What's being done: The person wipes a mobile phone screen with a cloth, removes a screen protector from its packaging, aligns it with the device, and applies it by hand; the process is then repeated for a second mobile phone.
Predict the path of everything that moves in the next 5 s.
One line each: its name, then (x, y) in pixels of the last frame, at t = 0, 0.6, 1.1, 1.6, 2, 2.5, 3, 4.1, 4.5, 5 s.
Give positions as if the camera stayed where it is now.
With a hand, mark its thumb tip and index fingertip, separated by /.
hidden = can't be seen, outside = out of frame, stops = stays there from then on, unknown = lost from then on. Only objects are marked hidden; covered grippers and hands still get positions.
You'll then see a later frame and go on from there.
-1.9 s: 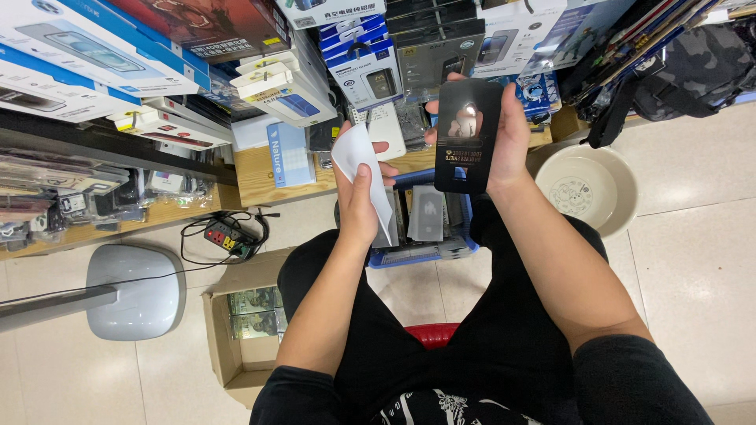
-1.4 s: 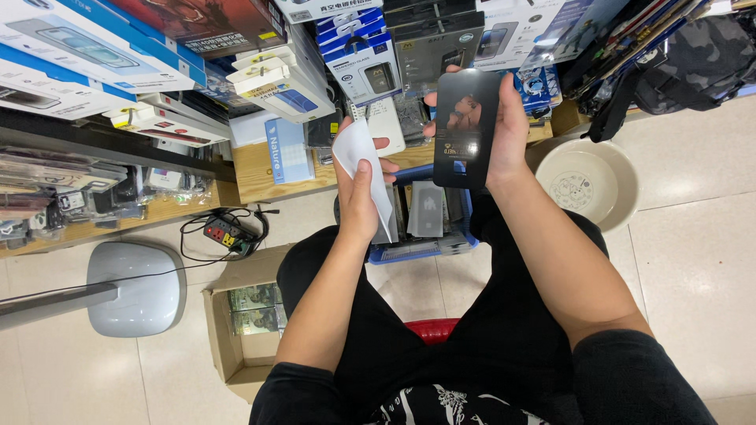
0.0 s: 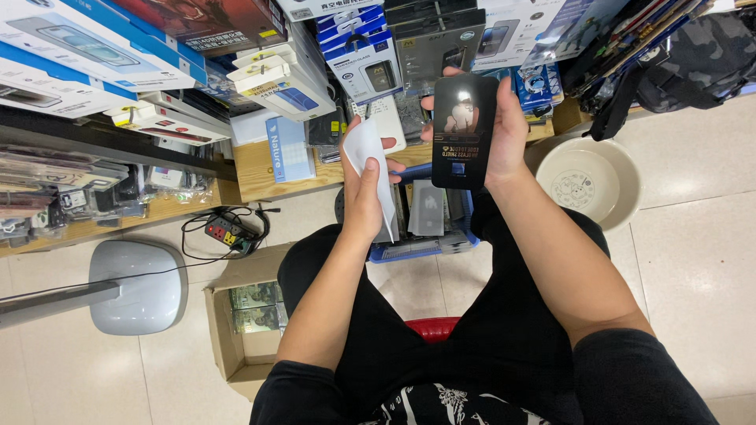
black glass screen protector: (464, 131) (433, 140) (404, 156) (397, 163) (400, 168) (396, 170) (395, 167) (361, 153) (396, 168) (406, 175)
white translucent sleeve: (372, 175) (394, 160) (401, 220) (394, 228) (394, 231) (393, 232) (394, 231) (362, 220) (385, 232) (396, 236)
left hand: (369, 159)/(357, 122) (405, 158)/(390, 120) (374, 145)/(424, 136) (363, 156)/(420, 144) (362, 157)/(428, 151) (359, 161)/(427, 151) (364, 160)/(419, 145) (331, 143)/(367, 131) (367, 153)/(416, 151) (374, 155)/(409, 140)
right hand: (505, 79)/(445, 76) (454, 94)/(432, 77) (451, 113)/(434, 95) (462, 101)/(457, 143) (438, 112)/(449, 137) (433, 118)/(443, 139) (439, 118)/(426, 114) (386, 244)/(354, 205) (422, 173)/(393, 121) (407, 184)/(381, 128)

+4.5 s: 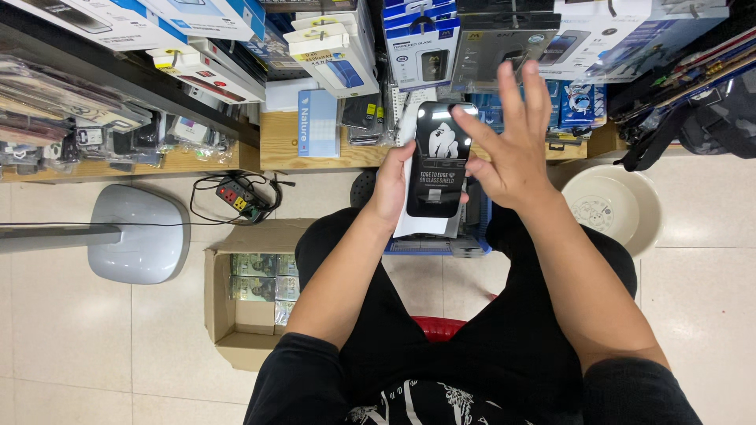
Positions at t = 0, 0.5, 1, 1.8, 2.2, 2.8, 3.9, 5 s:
black glass screen protector: (439, 159) (448, 169) (437, 161) (395, 135) (435, 155) (444, 162) (534, 131) (521, 141)
white translucent sleeve: (416, 222) (426, 228) (422, 222) (395, 204) (418, 219) (423, 222) (434, 164) (434, 167)
left hand: (413, 139)/(462, 147) (422, 142)/(456, 134) (415, 139)/(452, 136) (363, 114)/(415, 110) (408, 132)/(460, 138) (417, 140)/(467, 154) (421, 132)/(430, 128) (429, 136)/(429, 127)
right hand: (473, 168)/(454, 110) (455, 177)/(439, 115) (446, 181)/(439, 116) (433, 221)/(408, 172) (480, 163)/(462, 105) (484, 154)/(479, 93) (602, 84)/(543, 62) (584, 92)/(525, 76)

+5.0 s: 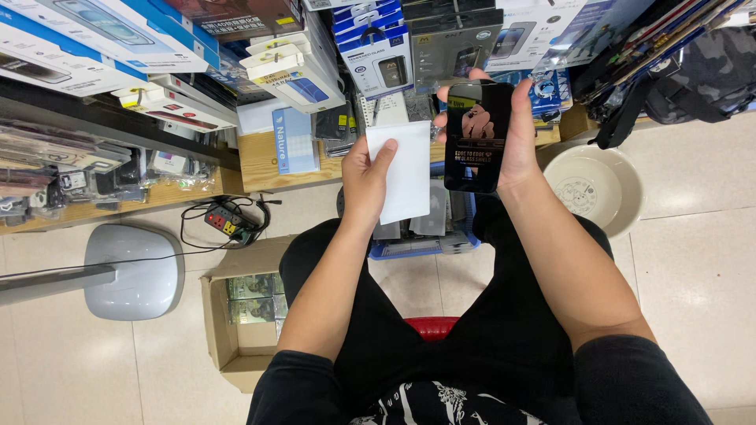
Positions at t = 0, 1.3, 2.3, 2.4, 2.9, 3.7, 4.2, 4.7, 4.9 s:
black glass screen protector: (477, 137) (478, 129) (505, 113) (495, 120) (481, 122) hidden hidden hidden hidden
white translucent sleeve: (402, 171) (405, 172) (434, 190) (437, 197) (443, 208) (391, 165) (397, 201) (382, 214) (382, 214)
left hand: (392, 142)/(393, 133) (396, 143)/(397, 136) (440, 180)/(424, 183) (444, 184)/(430, 187) (453, 184)/(436, 193) (387, 136)/(387, 136) (340, 122)/(336, 111) (345, 120)/(344, 110) (347, 119)/(347, 112)
right hand: (527, 83)/(473, 74) (526, 69)/(474, 65) (565, 58)/(509, 42) (552, 63)/(495, 51) (532, 66)/(483, 53) (412, 160)/(411, 131) (411, 202)/(410, 203) (415, 224)/(425, 213) (419, 223)/(447, 210)

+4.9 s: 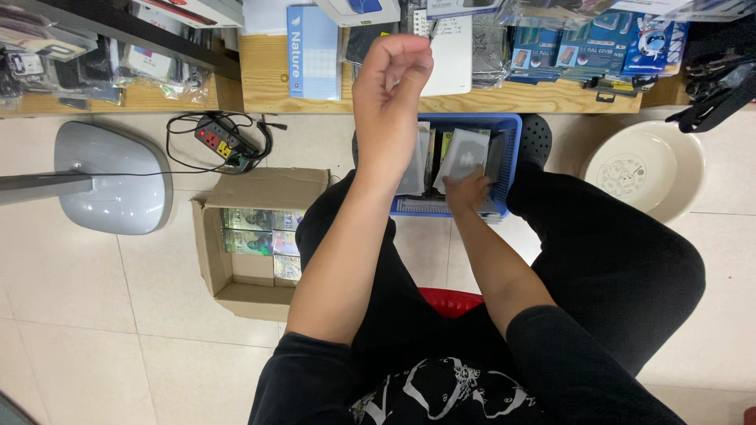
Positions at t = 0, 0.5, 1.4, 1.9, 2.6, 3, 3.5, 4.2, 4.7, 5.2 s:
black glass screen protector: hidden hidden hidden outside (632, 105) (637, 119) (529, 143) (522, 168) (507, 156) (505, 148)
white translucent sleeve: (463, 159) (463, 163) (480, 114) (491, 119) (546, 227) (528, 237) (511, 265) (498, 268) (494, 277) (493, 272)
left hand: (425, 62)/(426, 50) (430, 65)/(438, 54) (469, 74)/(466, 79) (471, 81)/(466, 83) (525, 186)/(533, 168) (511, 158)/(522, 174) (472, 125)/(511, 130) (489, 122)/(566, 155) (464, 116)/(557, 134) (462, 114)/(556, 120)
right hand: (444, 177)/(478, 167) (458, 179)/(475, 178) (462, 158)/(462, 144) (472, 152)/(475, 134) (745, 67)/(682, 13) outside/(716, 1) (624, 65)/(568, 32) (615, 117)/(571, 76) (622, 70)/(561, 44) (628, 78)/(571, 46)

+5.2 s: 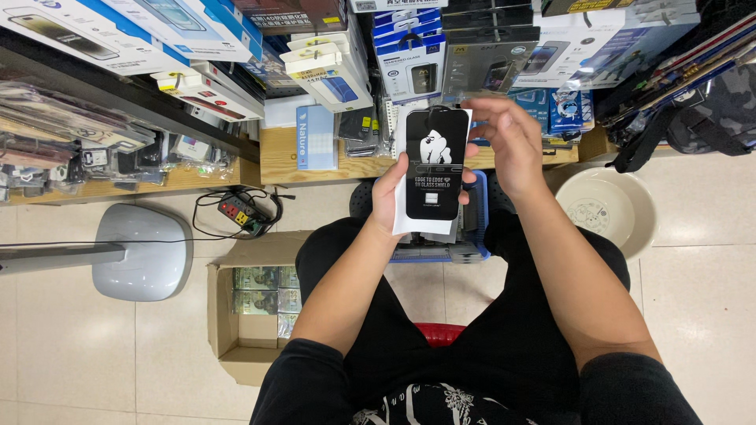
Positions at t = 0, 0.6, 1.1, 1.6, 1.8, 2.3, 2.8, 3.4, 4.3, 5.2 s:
black glass screen protector: (436, 163) (444, 163) (409, 144) (417, 148) (438, 162) (388, 136) (381, 136) (420, 154) (437, 175) (436, 162)
white translucent sleeve: (419, 224) (421, 221) (397, 208) (398, 211) (413, 217) (375, 199) (380, 204) (409, 217) (429, 225) (420, 221)
left hand: (403, 142)/(466, 142) (419, 148)/(465, 142) (377, 130)/(425, 126) (386, 138)/(429, 129) (413, 157)/(445, 142) (360, 125)/(404, 110) (349, 126)/(391, 107) (388, 138)/(442, 133) (423, 155)/(439, 144) (408, 146)/(452, 145)
right hand: (507, 113)/(474, 102) (487, 150)/(476, 97) (417, 211)/(398, 166) (442, 193)/(431, 135) (454, 167)/(456, 108) (387, 242)/(366, 202) (409, 235)/(388, 192) (433, 211)/(427, 155) (433, 195)/(428, 132) (468, 157)/(471, 97)

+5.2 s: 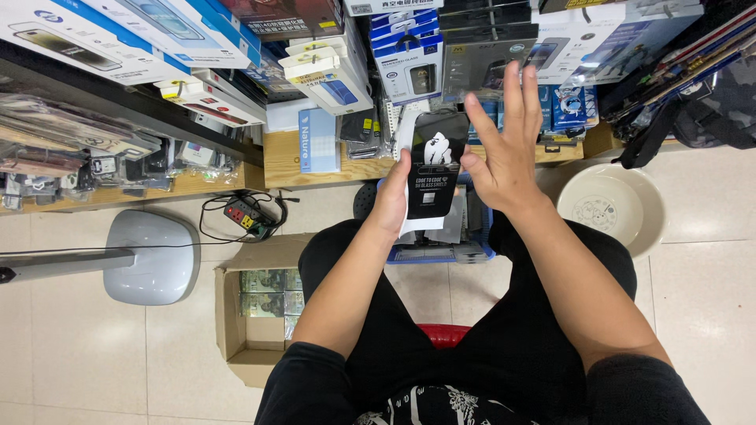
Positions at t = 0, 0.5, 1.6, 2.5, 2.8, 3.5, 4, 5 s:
black glass screen protector: (436, 164) (426, 156) (371, 133) (392, 135) (385, 133) (391, 136) (427, 139) (501, 146)
white translucent sleeve: (421, 223) (418, 218) (385, 193) (402, 192) (393, 187) (369, 145) (413, 148) (382, 138)
left hand: (407, 149)/(452, 146) (394, 138)/(443, 133) (337, 120)/(381, 100) (359, 122)/(403, 107) (353, 120)/(398, 108) (365, 122)/(385, 108) (436, 170)/(426, 127) (419, 161)/(413, 128)
right hand: (467, 159)/(468, 99) (454, 167)/(460, 101) (424, 225)/(405, 171) (408, 239)/(387, 197) (417, 228)/(395, 187) (427, 236)/(400, 190) (476, 202)/(432, 160) (546, 102)/(470, 90)

